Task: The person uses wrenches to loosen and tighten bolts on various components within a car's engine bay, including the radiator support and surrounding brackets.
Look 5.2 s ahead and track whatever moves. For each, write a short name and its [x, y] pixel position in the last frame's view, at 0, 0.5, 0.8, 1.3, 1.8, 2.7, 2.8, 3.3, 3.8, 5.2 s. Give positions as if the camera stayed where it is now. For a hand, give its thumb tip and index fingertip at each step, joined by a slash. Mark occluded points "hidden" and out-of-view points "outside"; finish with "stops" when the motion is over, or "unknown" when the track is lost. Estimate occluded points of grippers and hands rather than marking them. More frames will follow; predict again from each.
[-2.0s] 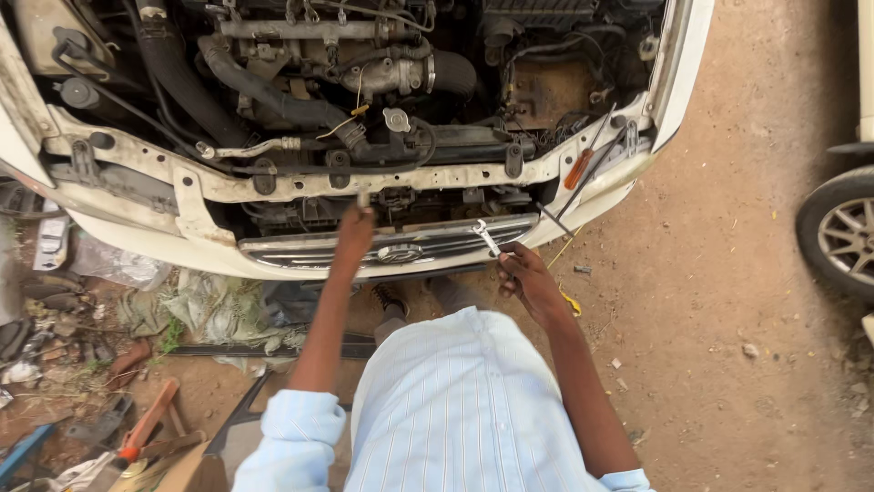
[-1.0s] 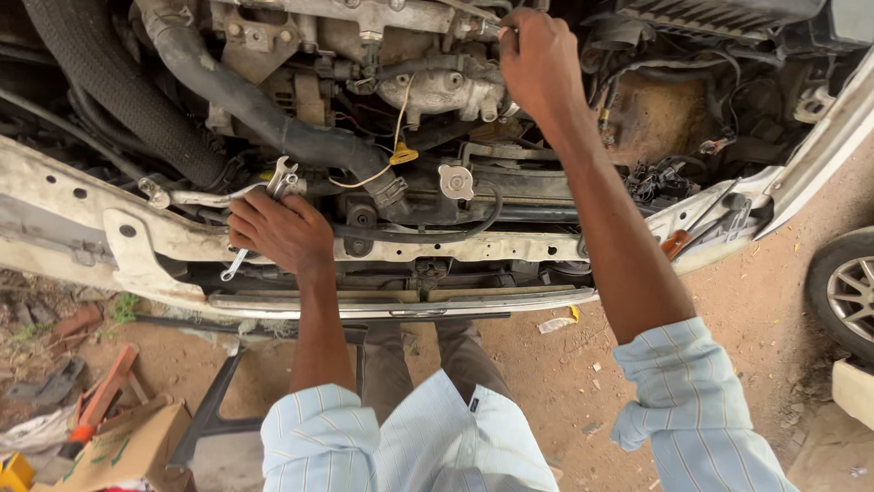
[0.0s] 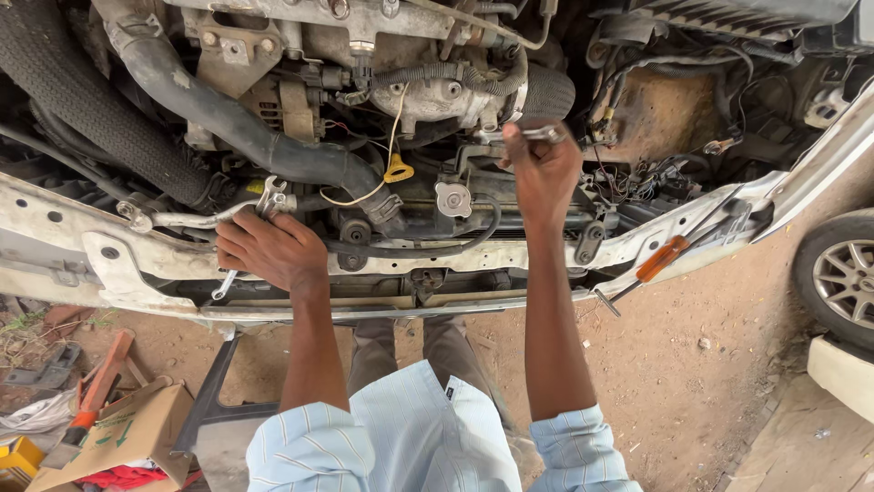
small silver open-end wrench: [519, 134] [517, 59] [508, 47] [512, 49] [496, 74] [504, 58] [507, 65] [436, 294] [381, 276] [373, 265]
left hand: [275, 215]/[257, 217] [277, 215]/[261, 219] [274, 214]/[260, 220] [271, 214]/[259, 218] [270, 213]/[263, 219] [275, 214]/[261, 215] [277, 215]/[266, 218] [281, 211]/[263, 213] [279, 206]/[260, 205] [272, 203]/[244, 194]
right hand: [513, 130]/[520, 123] [521, 58]/[523, 52] [509, 43]/[511, 39] [507, 49]/[510, 45] [494, 65]/[496, 59] [504, 57]/[503, 49] [507, 62]/[507, 51] [436, 302]/[434, 297] [384, 281]/[383, 285] [373, 276]/[377, 293]

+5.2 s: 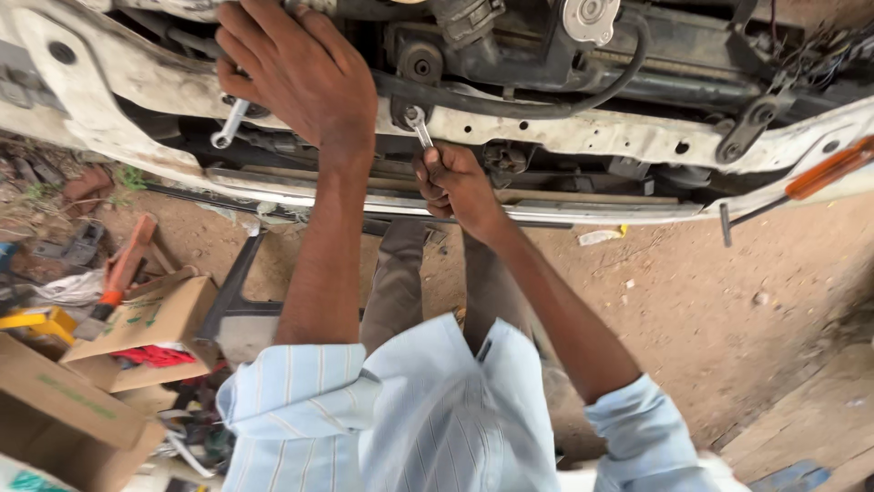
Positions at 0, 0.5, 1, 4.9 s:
small silver open-end wrench: [426, 139] [415, 114] [407, 123] [376, 142]
bunch of silver combination wrenches: [265, 57] [233, 73] [201, 87] hidden
right hand: [425, 154]/[427, 178] [413, 130]/[428, 157] [408, 137]/[441, 157] [376, 150]/[350, 171]

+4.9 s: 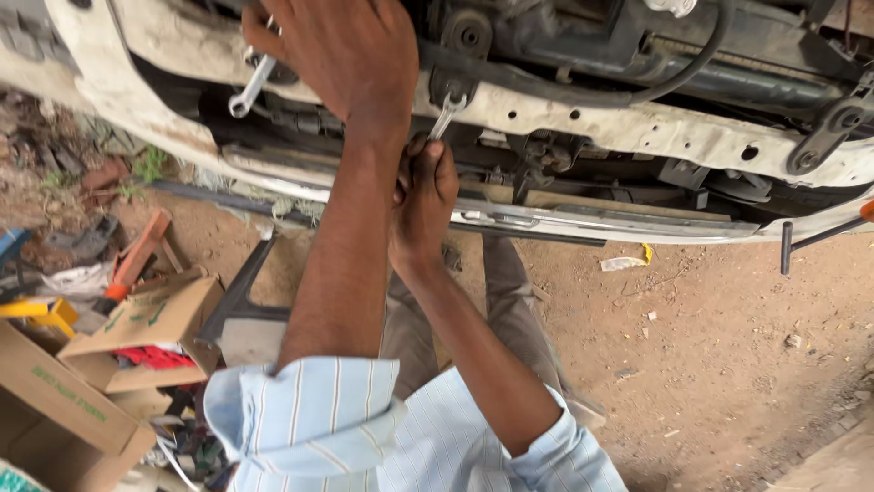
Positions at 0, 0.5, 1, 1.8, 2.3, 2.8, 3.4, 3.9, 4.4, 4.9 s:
small silver open-end wrench: [438, 131] [429, 138] [432, 129] [482, 115] [440, 126] [484, 107] [439, 131] [470, 121] [489, 141] [433, 130]
bunch of silver combination wrenches: hidden [278, 37] [289, 23] [305, 0] outside [300, 2] [302, 14] [289, 26] [296, 24] [288, 28]
right hand: [437, 140]/[409, 159] [426, 144]/[399, 164] [429, 133]/[400, 150] [485, 120]/[477, 151] [443, 135]/[419, 161] [492, 109]/[497, 150] [441, 139]/[416, 165] [473, 127]/[475, 165] [486, 144]/[471, 177] [430, 140]/[399, 162]

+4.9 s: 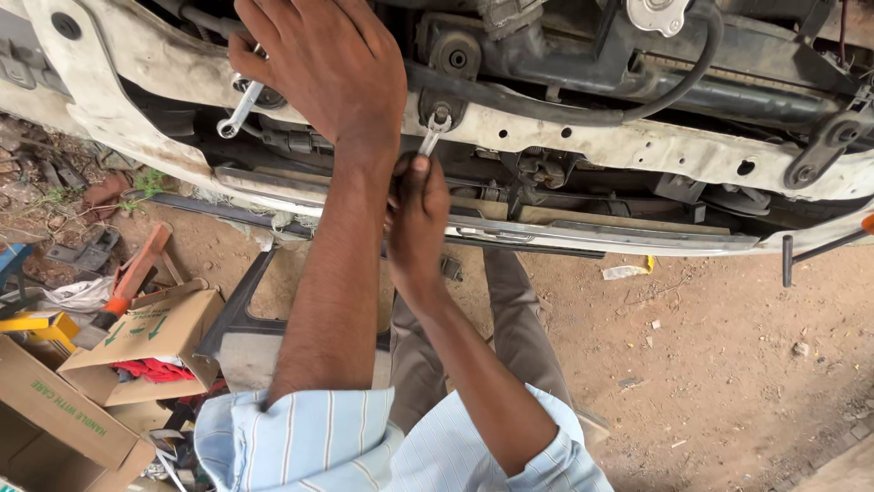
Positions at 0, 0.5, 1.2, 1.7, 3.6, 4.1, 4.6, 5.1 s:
small silver open-end wrench: [426, 148] [466, 117] [427, 149] [427, 135] [459, 139] [475, 130] [431, 139] [483, 130]
bunch of silver combination wrenches: [277, 52] [258, 46] [277, 45] [279, 45] hidden hidden [270, 57] [268, 48]
right hand: [423, 158]/[393, 180] [470, 133]/[472, 173] [427, 162]/[402, 184] [425, 150]/[394, 174] [453, 137]/[454, 168] [478, 137]/[472, 171] [425, 140]/[399, 172] [504, 151]/[511, 176]

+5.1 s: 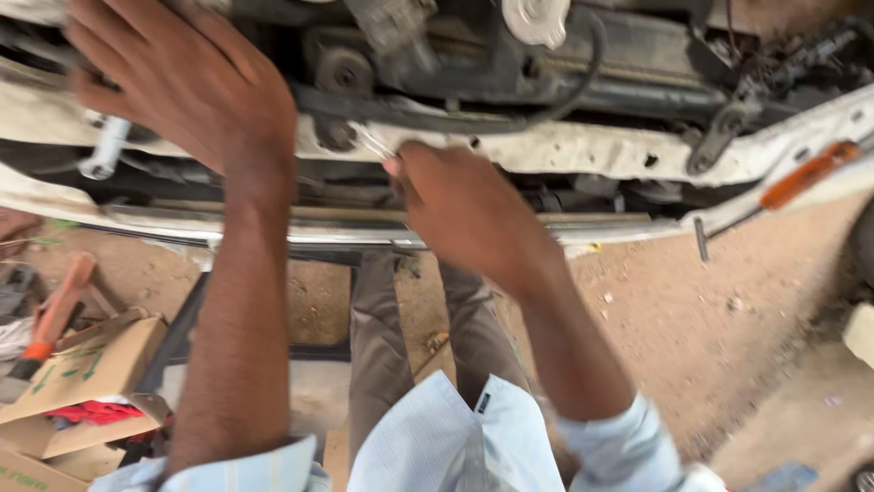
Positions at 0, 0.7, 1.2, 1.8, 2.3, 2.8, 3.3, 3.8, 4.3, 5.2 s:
small silver open-end wrench: [381, 152] [344, 159] [336, 170] [333, 170] [344, 171] [372, 149] [356, 181] [340, 169] [361, 174] [363, 164]
bunch of silver combination wrenches: [128, 85] [143, 67] [117, 89] [123, 103] [170, 77] [156, 77] [141, 78] [148, 68] [148, 84] [136, 58]
left hand: [183, 12]/outside [205, 4]/outside [218, 47]/[147, 25] [207, 88]/[127, 90] [217, 27]/outside unknown
right hand: [403, 172]/[417, 194] [345, 171]/[326, 201] [355, 228]/[331, 203] [338, 191]/[325, 190] [345, 184]/[323, 208] [383, 164]/[392, 190] [359, 207]/[349, 233] [336, 183]/[324, 204] [373, 188]/[383, 191] [371, 186]/[367, 192]

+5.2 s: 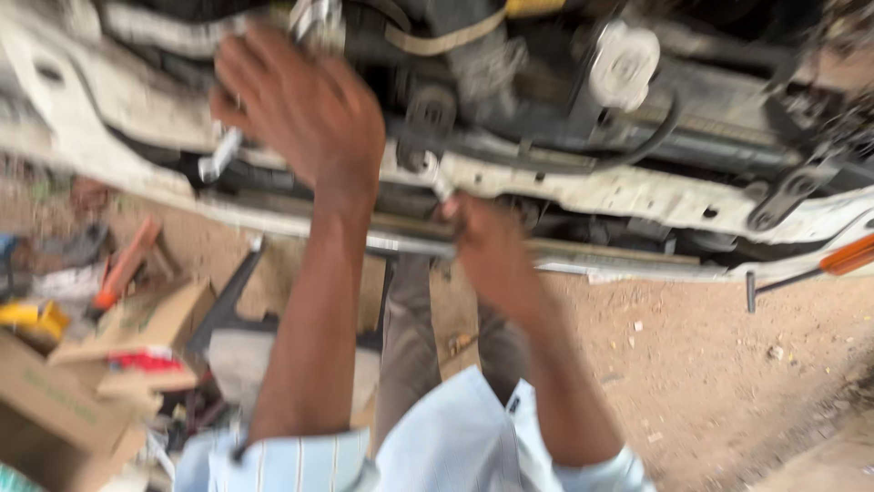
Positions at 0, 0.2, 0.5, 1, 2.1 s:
small silver open-end wrench: [442, 189] [468, 179] [434, 194] [402, 199] [402, 197]
bunch of silver combination wrenches: [266, 85] [268, 92] [261, 87] [256, 95] [255, 107]
left hand: [319, 53]/[275, 43] [317, 52]/[274, 32] [305, 54]/[258, 28] [308, 60]/[256, 27] [295, 55]/[238, 19]
right hand: [448, 211]/[442, 215] [503, 214]/[492, 198] [431, 203]/[416, 221] [404, 215]/[388, 236] [403, 211]/[380, 233]

